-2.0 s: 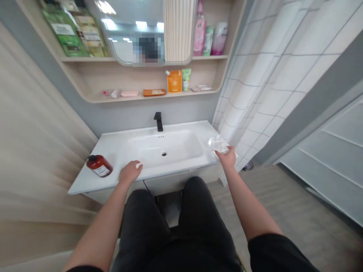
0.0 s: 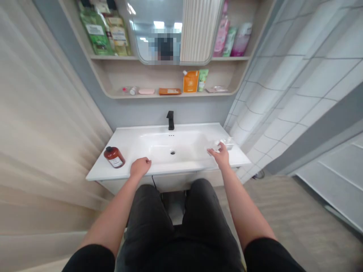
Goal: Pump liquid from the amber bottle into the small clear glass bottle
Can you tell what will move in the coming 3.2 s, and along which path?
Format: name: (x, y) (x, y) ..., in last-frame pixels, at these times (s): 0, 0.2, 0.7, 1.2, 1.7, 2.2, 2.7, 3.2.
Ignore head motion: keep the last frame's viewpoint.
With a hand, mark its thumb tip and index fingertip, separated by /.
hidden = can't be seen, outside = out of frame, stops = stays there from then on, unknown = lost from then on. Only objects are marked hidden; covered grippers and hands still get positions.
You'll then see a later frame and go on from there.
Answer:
small clear glass bottle: (193, 148) (188, 148) (175, 153) stops
left hand: (150, 161)/(149, 164) (150, 161)/(149, 164) (173, 154)/(173, 149) (175, 155)/(174, 153) (175, 155)/(172, 151) stops

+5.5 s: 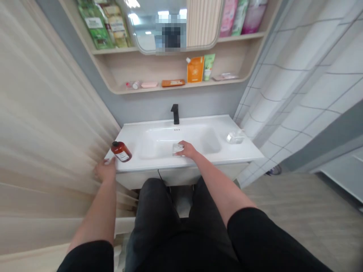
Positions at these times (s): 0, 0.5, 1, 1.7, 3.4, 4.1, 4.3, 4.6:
amber bottle with white label: (121, 152) (121, 152) (141, 136) (237, 145) (240, 143) (188, 145) (180, 144) (180, 146)
small clear glass bottle: (178, 149) (178, 149) (182, 147) (269, 165) (120, 156) stops
small black bottle cap: (115, 144) (115, 144) (134, 127) (240, 137) (245, 136) (180, 141) (173, 142) (173, 145)
right hand: (176, 154)/(178, 145) (176, 155)/(178, 145) (179, 152)/(183, 143) (264, 170)/(270, 161) (231, 145)/(252, 140) (190, 152)/(188, 139) (185, 151)/(180, 139) (185, 152)/(180, 142)

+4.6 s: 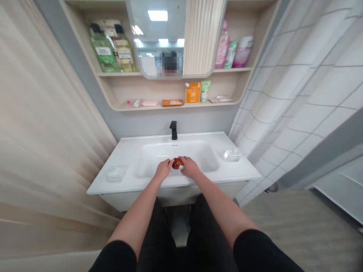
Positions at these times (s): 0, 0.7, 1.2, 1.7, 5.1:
small clear glass bottle: (116, 174) (116, 174) (116, 174) (116, 174) (168, 153)
small black bottle cap: (171, 162) (171, 162) (171, 162) hidden (128, 156)

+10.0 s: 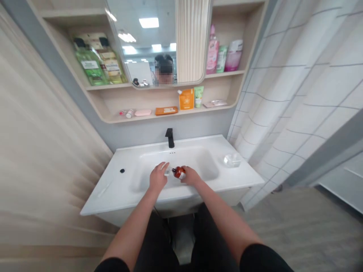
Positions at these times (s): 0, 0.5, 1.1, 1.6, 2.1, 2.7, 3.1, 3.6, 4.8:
amber bottle with white label: (180, 173) (180, 172) (179, 173) (179, 172) (179, 171) (179, 170) (180, 168) (180, 166) (184, 164)
small clear glass bottle: (167, 172) (167, 170) (167, 170) (167, 169) (167, 169) (168, 166) (169, 163) (171, 158) (182, 147)
left hand: (162, 176)/(168, 163) (162, 175)/(169, 163) (162, 175)/(170, 163) (162, 174)/(169, 163) (162, 173)/(170, 162) (162, 169)/(171, 159) (163, 167)/(173, 157) (165, 163)/(176, 155) (179, 155)/(189, 152)
right hand: (183, 181)/(181, 170) (182, 181)/(181, 169) (182, 181)/(180, 169) (181, 181)/(180, 169) (181, 180)/(180, 167) (179, 179)/(180, 165) (179, 177)/(181, 164) (179, 175)/(181, 163) (180, 170)/(186, 158)

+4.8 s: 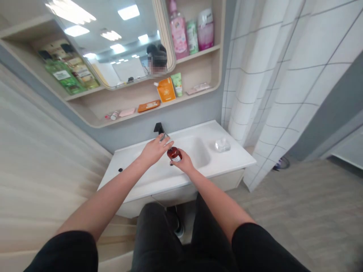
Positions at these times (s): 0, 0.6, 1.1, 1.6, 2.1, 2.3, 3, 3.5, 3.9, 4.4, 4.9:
amber bottle with white label: (174, 155) (176, 153) (177, 154) (177, 154) (177, 154) (177, 154) (172, 158) (175, 158) (207, 154) (236, 152) (231, 151)
small clear glass bottle: (165, 140) (167, 137) (170, 137) (170, 137) (170, 137) (170, 137) (159, 148) (149, 164) (153, 167) stops
left hand: (163, 148)/(173, 143) (167, 148)/(177, 144) (169, 149)/(178, 145) (169, 148)/(179, 145) (169, 148)/(179, 146) (169, 148)/(178, 145) (155, 156)/(165, 146) (153, 168)/(147, 162) (156, 170)/(150, 163) stops
right hand: (171, 162)/(175, 149) (171, 161)/(176, 148) (171, 161)/(176, 147) (171, 161)/(177, 147) (171, 161)/(176, 148) (171, 161)/(176, 148) (169, 168)/(171, 153) (171, 163)/(175, 153) (201, 157)/(209, 147) (230, 154)/(239, 146) (239, 149)/(249, 144)

